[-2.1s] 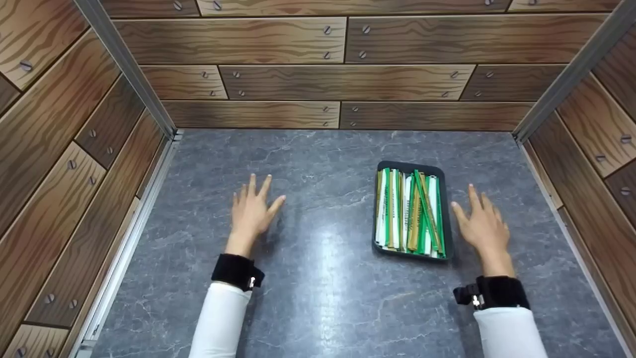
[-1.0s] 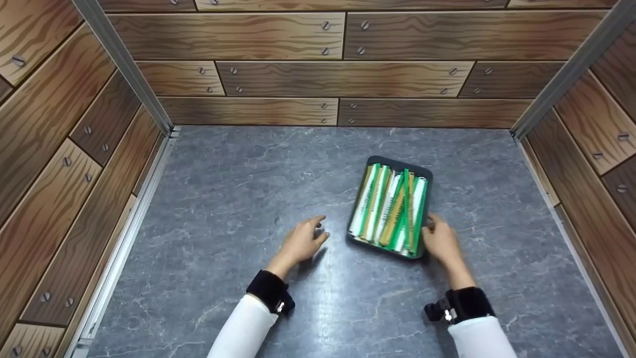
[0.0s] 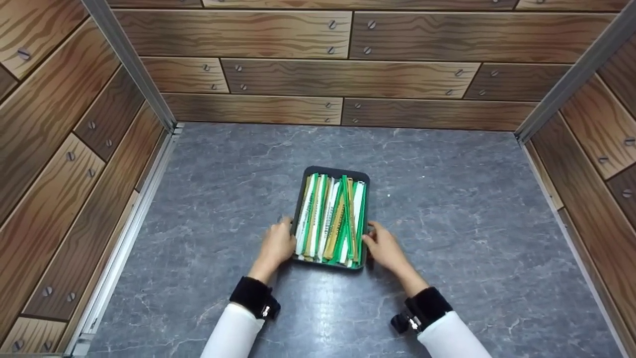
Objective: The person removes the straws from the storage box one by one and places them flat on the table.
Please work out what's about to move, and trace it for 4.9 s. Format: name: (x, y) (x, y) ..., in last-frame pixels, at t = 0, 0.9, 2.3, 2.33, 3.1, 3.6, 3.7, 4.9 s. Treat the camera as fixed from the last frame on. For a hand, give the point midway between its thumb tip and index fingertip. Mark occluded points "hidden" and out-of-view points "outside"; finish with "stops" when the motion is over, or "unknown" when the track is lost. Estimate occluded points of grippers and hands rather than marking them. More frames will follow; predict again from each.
gold wrapped straw: (353, 219) (348, 218) (422, 218) (427, 219) (469, 225) stops
left hand: (302, 230) (305, 209) stops
right hand: (372, 232) (359, 219) (430, 216) (435, 217) (475, 224) (463, 215) (442, 212) (353, 226)

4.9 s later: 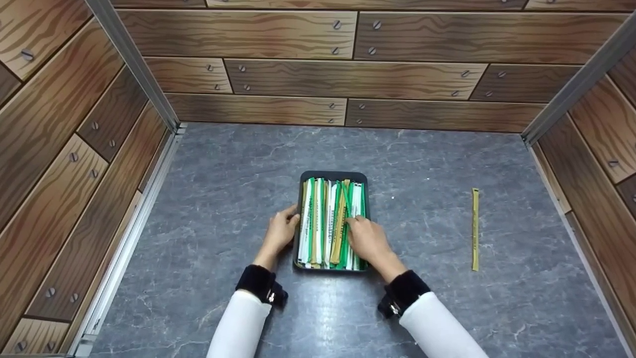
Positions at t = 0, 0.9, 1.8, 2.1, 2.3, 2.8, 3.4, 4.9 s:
green wrapped straw: (351, 220) (421, 220) (465, 225) stops
gold wrapped straw: (340, 222) (340, 222) (340, 222) (340, 222) (340, 222) (340, 222) (340, 220) (363, 219)
right hand: (357, 228) (428, 218) (469, 225) (472, 226) (465, 223) (376, 221) (344, 232) (370, 228)

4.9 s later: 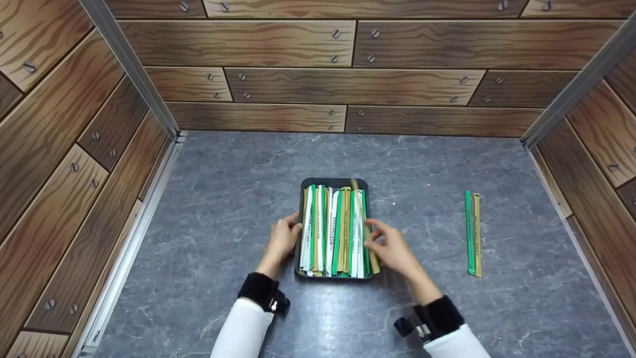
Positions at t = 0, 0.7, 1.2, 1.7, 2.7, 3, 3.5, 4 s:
gold wrapped straw: (365, 226) (448, 222) (460, 229) stops
gold wrapped straw: (347, 230) (347, 230) (347, 230) (347, 230) (346, 230) (345, 229) (361, 224) (405, 222)
right hand: (372, 235) (450, 230) (461, 236) (447, 232) (348, 240) (352, 239) (368, 230) (411, 229)

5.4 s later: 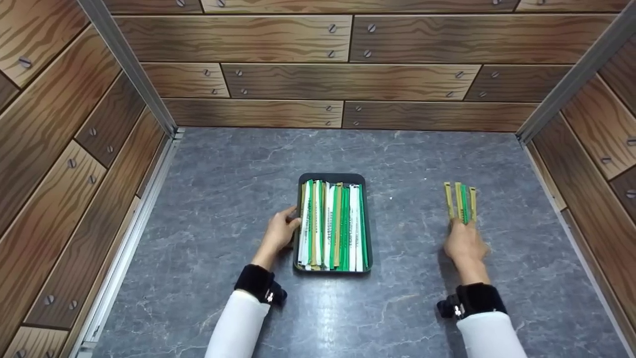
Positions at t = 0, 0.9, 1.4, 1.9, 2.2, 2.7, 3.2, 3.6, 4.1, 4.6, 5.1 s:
green wrapped straw: (345, 227) (345, 227) (351, 221) (349, 220) (350, 216) (367, 202) (414, 209) (454, 216) (457, 223) stops
right hand: (454, 230) (358, 233) (356, 234) (356, 231) (355, 229) (369, 226) (419, 227) (460, 230) (465, 232) (452, 228) (375, 233)

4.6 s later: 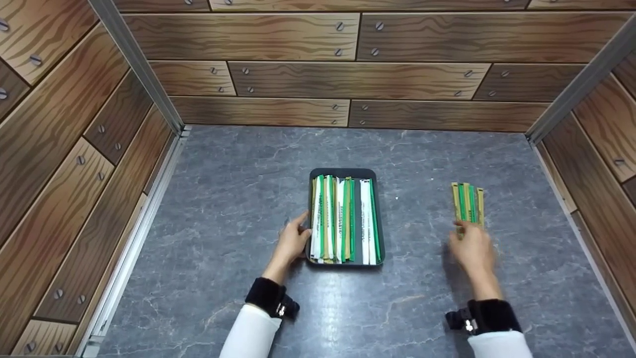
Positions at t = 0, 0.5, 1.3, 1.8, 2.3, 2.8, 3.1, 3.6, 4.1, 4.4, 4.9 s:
white wrapped straw: (370, 222) (370, 222) (360, 220) (358, 220) (360, 217) (371, 210) (393, 211) (440, 214) (467, 223) stops
right hand: (458, 229) (380, 233) (363, 241) (365, 240) (365, 238) (380, 230) (403, 228) (450, 231) (475, 239) (466, 234) (380, 226)

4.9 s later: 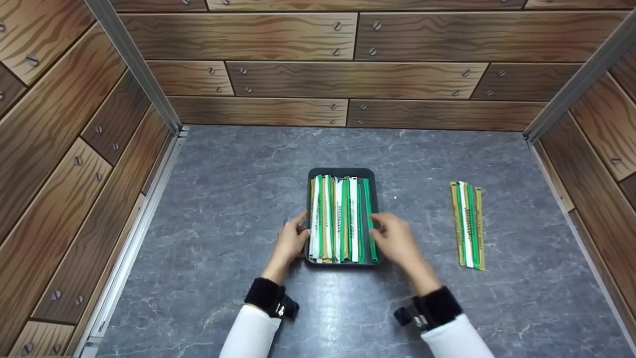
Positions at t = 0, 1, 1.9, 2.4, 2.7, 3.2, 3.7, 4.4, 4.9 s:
white wrapped straw: (354, 220) (359, 219) (382, 218) (435, 223) (448, 227) stops
right hand: (379, 226) (366, 236) (388, 234) (441, 232) (456, 232) (450, 233) (386, 234) (358, 238) (358, 239)

